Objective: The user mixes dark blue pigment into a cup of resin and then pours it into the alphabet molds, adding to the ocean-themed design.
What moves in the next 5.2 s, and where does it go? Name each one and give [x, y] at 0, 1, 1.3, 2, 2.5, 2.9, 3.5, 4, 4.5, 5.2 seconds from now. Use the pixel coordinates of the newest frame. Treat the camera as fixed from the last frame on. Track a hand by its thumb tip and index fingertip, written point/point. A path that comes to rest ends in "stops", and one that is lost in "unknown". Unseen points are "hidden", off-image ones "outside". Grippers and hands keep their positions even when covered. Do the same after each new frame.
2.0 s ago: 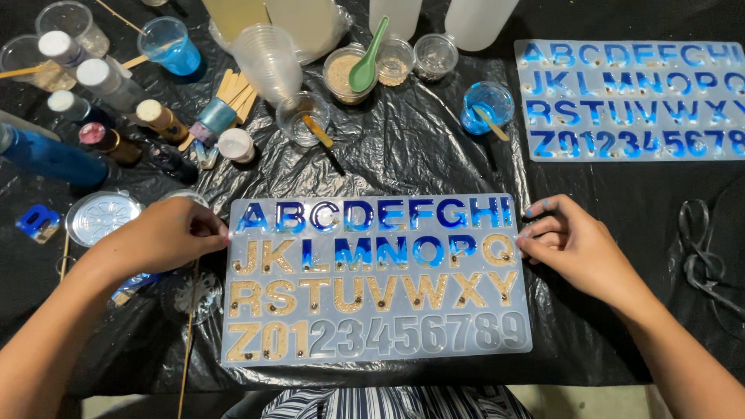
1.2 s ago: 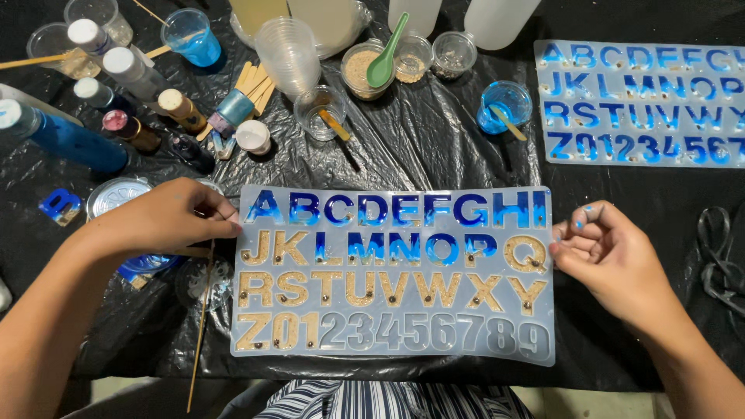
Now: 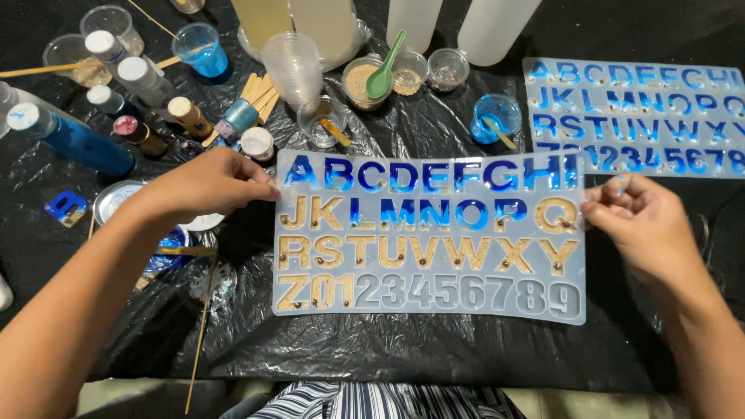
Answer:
alphabet mold with blue and sand letters: [428, 236] [417, 230] stops
plastic cup of dark blue resin: hidden [150, 246] [150, 246] [150, 246] [150, 246] [151, 248] [321, 219] [326, 297] [429, 249] [419, 238]
wooden stir stick with dark blue tip: [184, 251] [184, 251] [184, 251] [184, 251] [184, 251] [186, 250] [356, 249] [374, 317] [454, 244] [434, 263]
left hand: [279, 193]/[270, 208] [280, 189]/[272, 200] [275, 189]/[263, 204] [262, 198]/[269, 204] [172, 296]/[124, 199] [169, 274]/[117, 203] [329, 254]/[307, 158] [339, 327]/[287, 263] [432, 273]/[416, 213] [418, 261]/[405, 218]
right hand: [585, 207]/[601, 202] [557, 213]/[575, 211] [553, 215]/[572, 211] [558, 211]/[575, 206] [630, 213]/[640, 193] [619, 218]/[625, 201] [471, 248]/[469, 210] [448, 294]/[447, 249] [482, 266]/[470, 251] [454, 264]/[439, 253]

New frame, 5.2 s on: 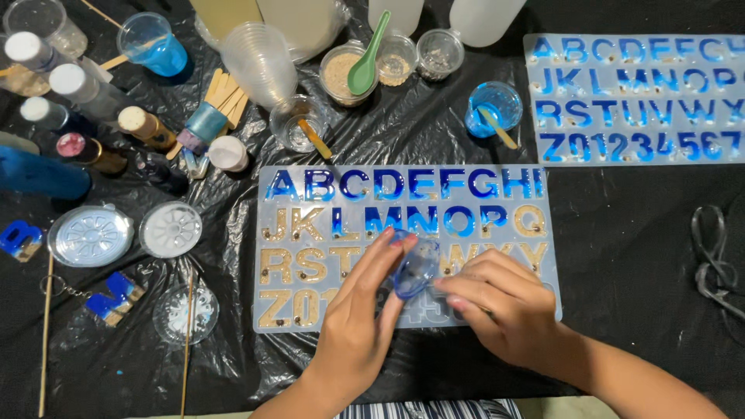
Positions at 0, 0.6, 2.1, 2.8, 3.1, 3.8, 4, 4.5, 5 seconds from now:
plastic cup of dark blue resin: [413, 265] [411, 277] [422, 279] [454, 345] [455, 353] [452, 338] [453, 327] [410, 328] [342, 320]
wooden stir stick with dark blue tip: [431, 283] [422, 286] [440, 283] [465, 347] [466, 347] [461, 333] [469, 321] [434, 299] [381, 327]
left hand: [413, 291]/[396, 251] [408, 297]/[393, 256] [414, 305]/[408, 268] [449, 372]/[446, 338] [453, 375]/[450, 341] [452, 368]/[435, 323] [456, 357]/[436, 304] [403, 352]/[382, 309] [331, 348]/[314, 324]
right hand: [454, 299]/[436, 282] [453, 313]/[436, 294] [465, 316]/[453, 297] [503, 378]/[480, 359] [488, 375]/[469, 357] [491, 367]/[467, 347] [500, 351]/[488, 347] [452, 361]/[438, 337] [385, 369]/[373, 353]

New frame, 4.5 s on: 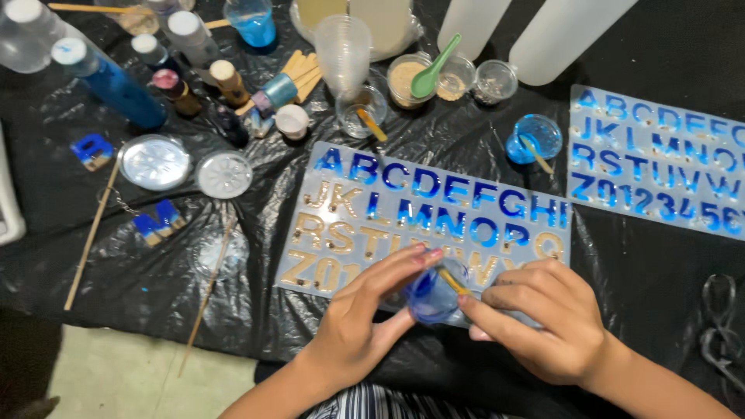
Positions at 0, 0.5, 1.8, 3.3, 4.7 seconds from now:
plastic cup of dark blue resin: [438, 292] [373, 276] [332, 245] [305, 249] [309, 252]
wooden stir stick with dark blue tip: [455, 285] [389, 301] [452, 231] [391, 230] [383, 226]
left hand: [427, 312]/[420, 264] [359, 300]/[354, 267] [330, 278]/[297, 224] [312, 280]/[261, 250] [315, 280]/[266, 248]
right hand: [473, 325]/[463, 303] [404, 328]/[396, 313] [479, 216]/[469, 241] [400, 229]/[392, 232] [398, 228]/[392, 232]

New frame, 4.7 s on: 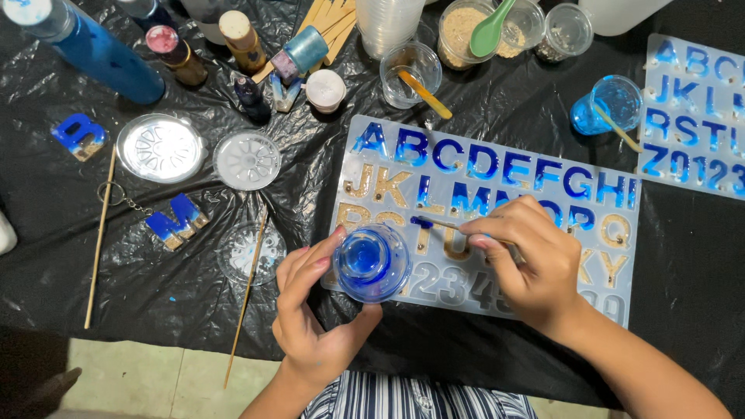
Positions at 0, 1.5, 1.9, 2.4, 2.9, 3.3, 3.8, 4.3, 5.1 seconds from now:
wooden stir stick with dark blue tip: [456, 228] [461, 231] [463, 229] [464, 231] [465, 232] [465, 234] [466, 231] [469, 233] [510, 238]
right hand: [478, 231]/[466, 234] [476, 238]/[468, 240] [483, 237]/[476, 240] [479, 238]/[473, 240] [478, 238]/[473, 243] [473, 238]/[473, 243] [479, 237]/[476, 242] [483, 241]/[479, 241] [529, 244]/[508, 244]

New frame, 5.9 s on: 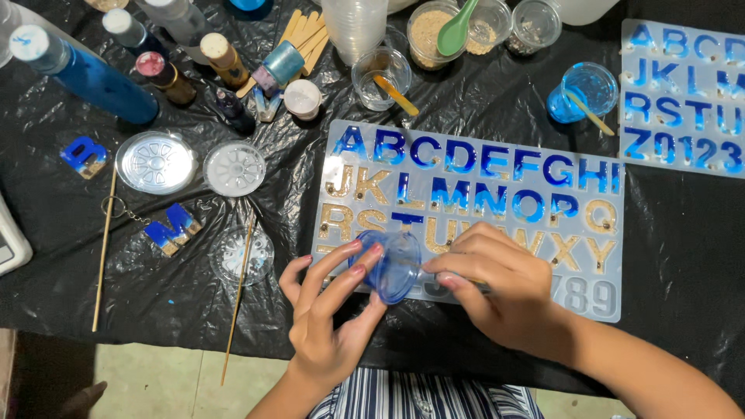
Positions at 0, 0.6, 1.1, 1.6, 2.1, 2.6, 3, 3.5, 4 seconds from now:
plastic cup of dark blue resin: [389, 264] [350, 244] [353, 246] [353, 246] [390, 271] [373, 285] [332, 241] [342, 246] [343, 246]
wooden stir stick with dark blue tip: [436, 272] [464, 206] [443, 222] [451, 225] [394, 272] [392, 312] [353, 260] [361, 266] [357, 269]
left hand: [385, 281]/[363, 273] [349, 272]/[320, 252] [353, 274]/[322, 257] [355, 275]/[322, 257] [389, 297]/[361, 271] [373, 308]/[341, 267] [339, 269]/[296, 219] [356, 279]/[309, 217] [346, 283]/[299, 213]
right hand: [446, 272]/[427, 268] [488, 192]/[473, 200] [450, 223]/[441, 224] [467, 231]/[454, 226] [414, 320]/[403, 285] [416, 365]/[386, 290] [514, 269]/[532, 236] outside [621, 162]/[654, 43]

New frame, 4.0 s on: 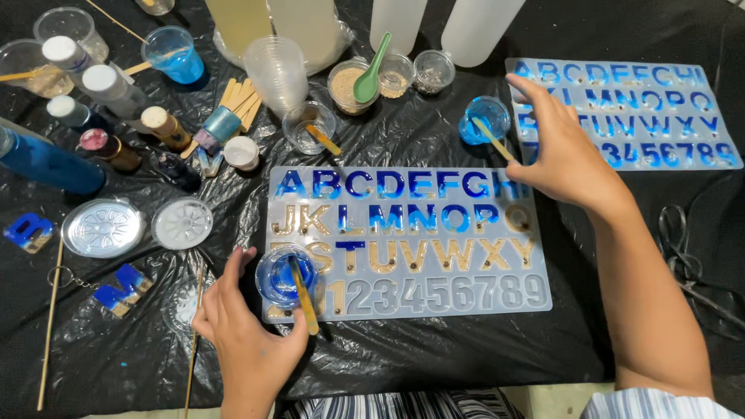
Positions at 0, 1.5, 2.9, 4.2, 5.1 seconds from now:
wooden stir stick with dark blue tip: [304, 296] [296, 311] stops
plastic cup of light blue resin: [484, 121] [491, 111] [388, 331] [368, 257] [317, 247]
wooden stir stick with light blue tip: [492, 140] [519, 84] [410, 357] [411, 251] [420, 223]
left hand: [296, 312]/[242, 252] [246, 366]/[201, 349] [343, 357]/[346, 324] [330, 293]/[344, 261] [288, 284]/[268, 251]
right hand: [510, 170]/[508, 78] [490, 138]/[557, 46] [450, 402]/[418, 374] [455, 272]/[433, 257] [449, 207]/[452, 221]

